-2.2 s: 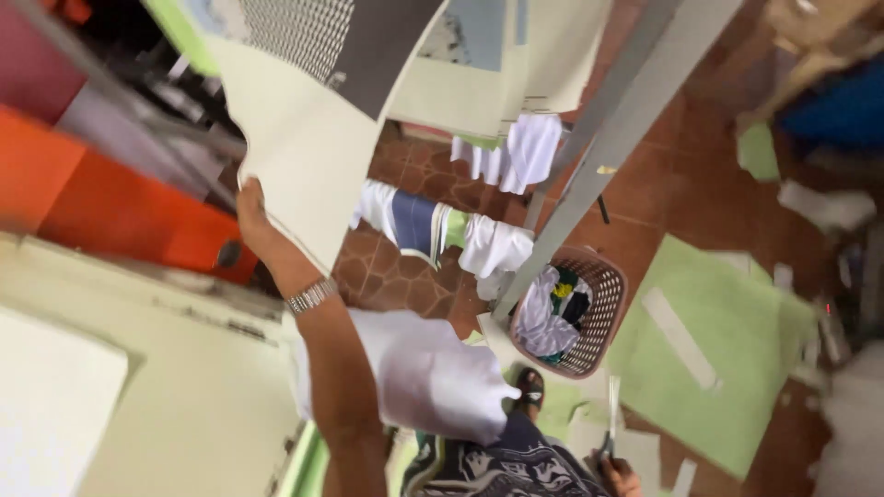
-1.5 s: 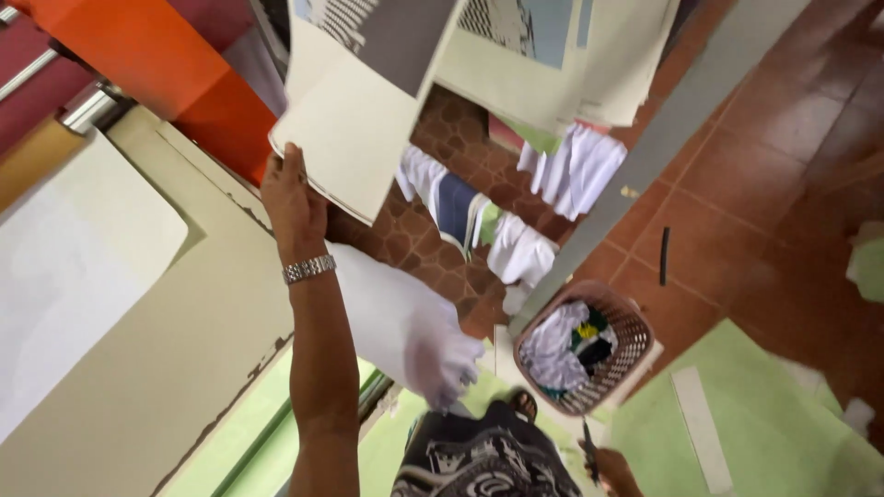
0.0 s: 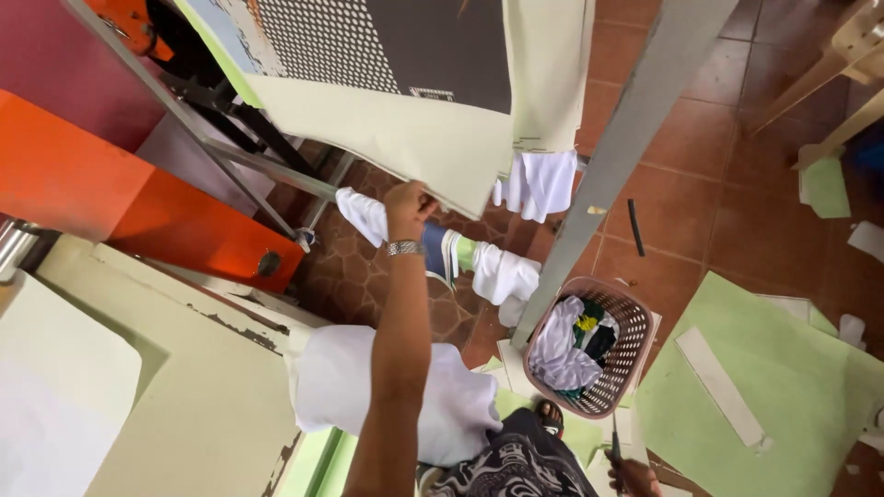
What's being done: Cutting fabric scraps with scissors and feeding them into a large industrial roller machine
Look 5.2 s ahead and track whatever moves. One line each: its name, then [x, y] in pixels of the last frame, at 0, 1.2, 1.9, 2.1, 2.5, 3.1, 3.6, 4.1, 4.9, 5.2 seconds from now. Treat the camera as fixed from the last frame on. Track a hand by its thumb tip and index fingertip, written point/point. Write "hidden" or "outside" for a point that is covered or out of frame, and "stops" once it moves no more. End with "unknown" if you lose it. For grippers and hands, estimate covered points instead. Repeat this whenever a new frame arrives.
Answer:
black-handled scissors: [616, 450] [639, 476] [611, 458] [606, 448] [612, 451] [602, 445] [605, 449] [607, 447] [598, 426] [586, 302]
stack of printed transfer paper: [387, 69] [380, 47] [373, 83] [365, 104] [349, 144] [358, 150] [346, 137] [371, 125] [382, 119] [354, 125]
left hand: [428, 189]/[422, 193] [455, 150]/[466, 151] [406, 164]/[404, 178] [361, 192]/[363, 197] [317, 215]/[332, 204] [323, 195]/[334, 196] [316, 191]/[327, 183] [356, 167]/[364, 171] [390, 146]/[403, 149] [411, 181]/[418, 188]
right hand: [605, 451]/[609, 468] [484, 191]/[469, 189] [601, 462]/[601, 479] [601, 449]/[596, 465] [607, 452]/[605, 470] [596, 442]/[595, 458] [598, 446]/[596, 466] [601, 447]/[598, 465] [610, 453]/[594, 457] [598, 349]/[588, 327]

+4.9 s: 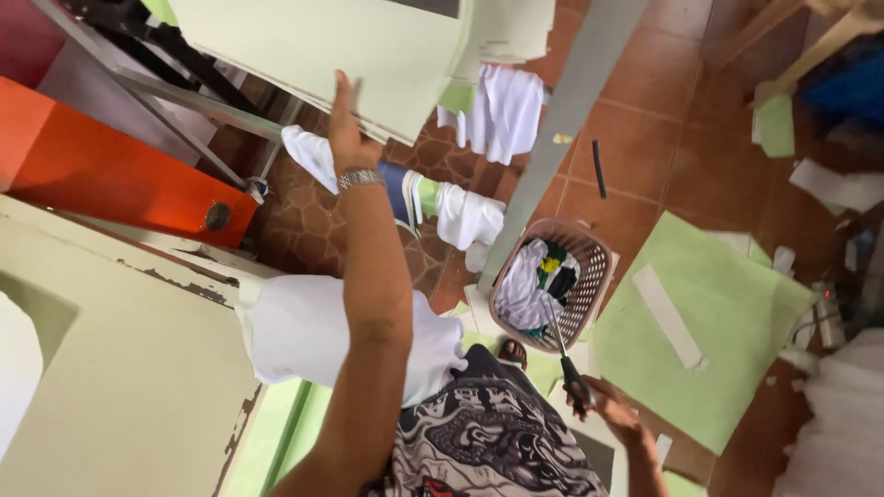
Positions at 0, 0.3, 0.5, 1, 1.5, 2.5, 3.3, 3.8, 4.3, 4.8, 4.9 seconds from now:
black-handled scissors: [568, 366] [562, 246] [507, 189] [451, 180] [401, 168] [283, 145] [213, 125] [207, 109] [181, 94] [160, 82] [153, 82]
stack of printed transfer paper: [331, 41] [298, 49] [287, 61] [317, 62] [303, 57] [234, 19] [179, 59] [263, 11] [201, 32] [125, 33] [113, 25]
left hand: [343, 75]/[358, 81] [370, 118]/[379, 127] [357, 144]/[344, 186] [335, 155]/[326, 198] [317, 161]/[316, 201] [284, 170]/[312, 191] [265, 185]/[278, 209] [321, 181]/[366, 205] [274, 191]/[297, 203] [225, 194]/[237, 228] [220, 193]/[236, 226]
right hand: [579, 390]/[564, 394] [575, 293]/[564, 271] [514, 227]/[544, 223] [463, 208]/[482, 219] [413, 175]/[426, 197] [294, 163]/[321, 170] [212, 140]/[241, 144] [212, 122]/[245, 127] [195, 113]/[211, 112] [167, 101]/[197, 103] [162, 97]/[186, 103]

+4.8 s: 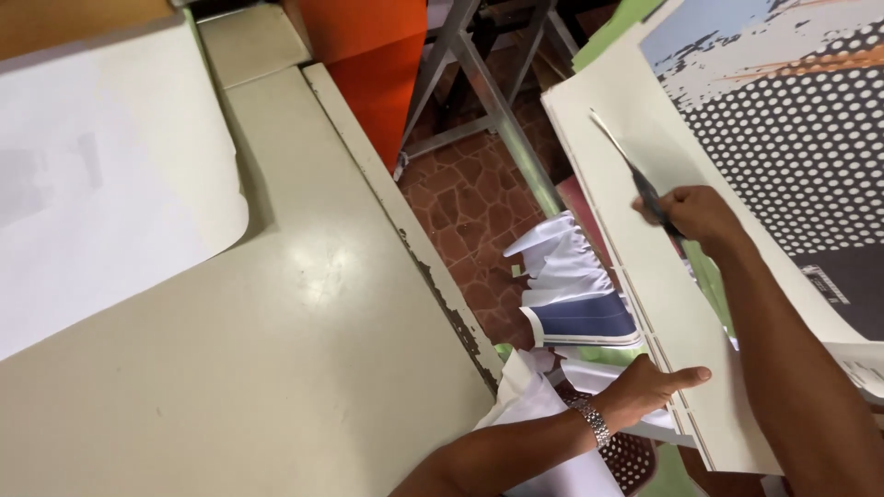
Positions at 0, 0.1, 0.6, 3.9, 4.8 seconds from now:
black-handled scissors: [638, 179] [618, 165] [611, 151] outside outside
stack of printed transfer paper: [753, 193] [744, 175] [776, 178] hidden hidden
white fabric panel on transfer paper: [104, 179] [104, 179] [104, 179] outside [77, 177]
left hand: [711, 376]/[650, 379] [701, 367]/[639, 371] [688, 377]/[627, 382] outside outside
right hand: [632, 199]/[647, 218] [616, 182]/[621, 199] [605, 157]/[642, 184] [170, 112]/[194, 76] [193, 165]/[217, 123]

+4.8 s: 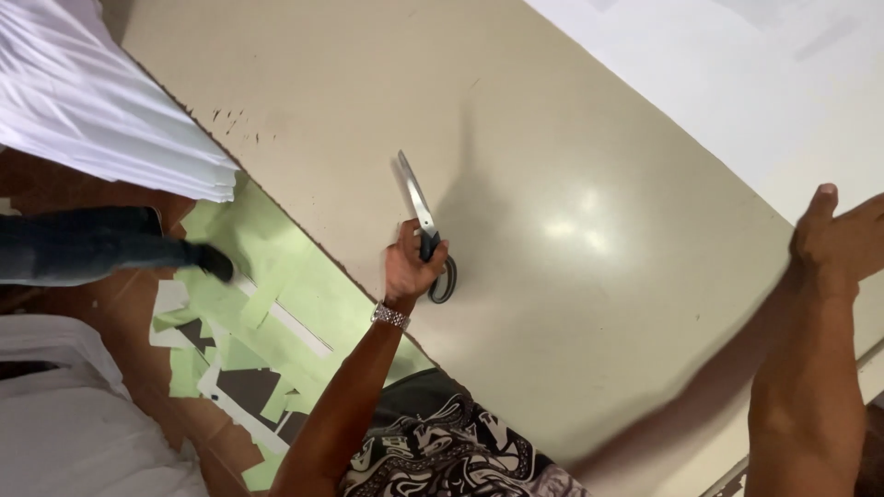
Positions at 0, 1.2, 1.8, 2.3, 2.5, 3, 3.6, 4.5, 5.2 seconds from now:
white fabric panel on transfer paper: [746, 76] [804, 126] [816, 121] [808, 105] [806, 104] [784, 56] outside outside outside
right hand: [829, 188]/outside [797, 245]/[841, 241] [791, 245]/[835, 243] [782, 239]/[837, 238] [792, 236]/[818, 248] [797, 233]/[854, 228] [793, 224]/[845, 223] [812, 210]/[835, 233] outside

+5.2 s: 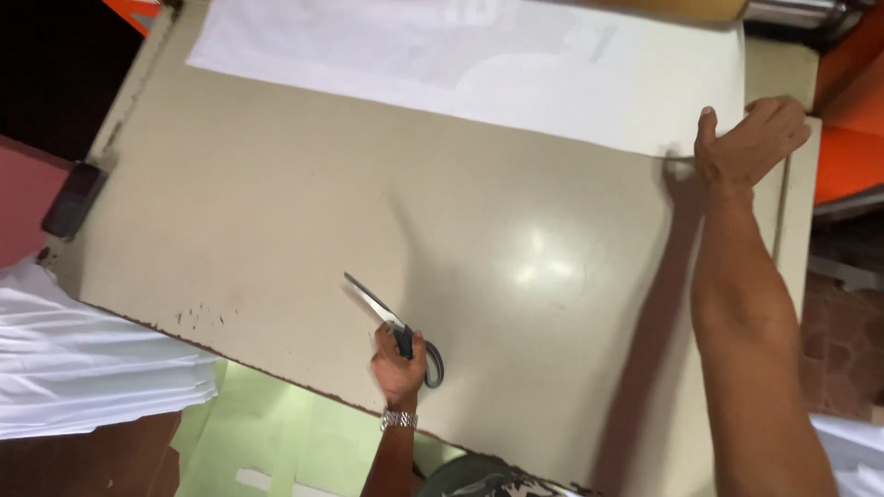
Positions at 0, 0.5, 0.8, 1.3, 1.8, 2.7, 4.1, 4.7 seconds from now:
white fabric panel on transfer paper: [483, 62] [494, 74] [495, 71] [523, 76] [497, 66] [540, 68] [523, 63] [543, 64]
right hand: [707, 116]/[742, 121] [680, 145]/[718, 130] [677, 154]/[721, 133] [671, 161]/[714, 140] [675, 157]/[716, 137] [685, 144]/[709, 149] [688, 151]/[716, 146] [687, 147]/[709, 153]

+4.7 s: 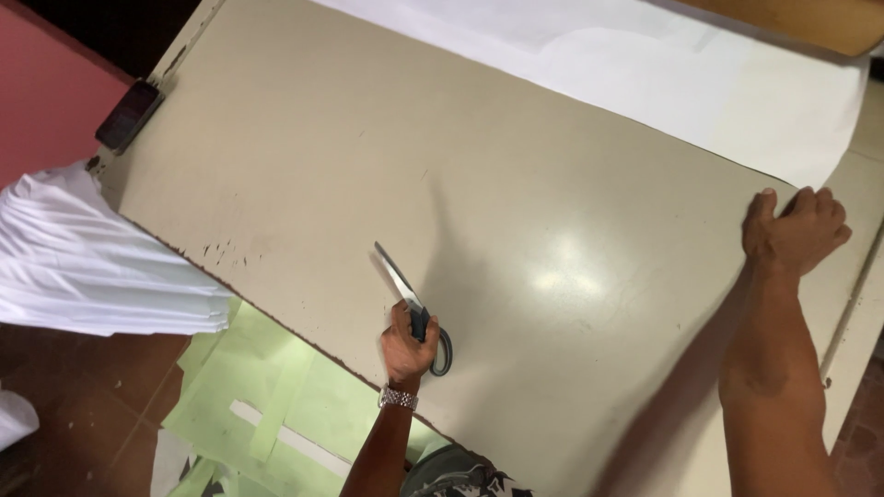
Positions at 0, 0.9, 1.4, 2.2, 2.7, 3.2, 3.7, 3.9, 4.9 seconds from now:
black-handled scissors: [414, 305] [414, 310] [415, 313] [420, 314] [362, 311] [197, 214] [181, 196] stops
white fabric panel on transfer paper: [628, 66] [568, 14] stops
left hand: [433, 319]/[410, 306] [431, 321]/[408, 307] [432, 324]/[407, 309] [434, 325]/[416, 309] [376, 325]/[376, 314] [199, 233]/[204, 218] [190, 217]/[179, 208] stops
right hand: [769, 191]/[793, 203] [769, 197]/[857, 187] [763, 203]/[851, 187] [674, 353]/[737, 339] [523, 426]/[568, 416] [519, 434]/[560, 423] stops

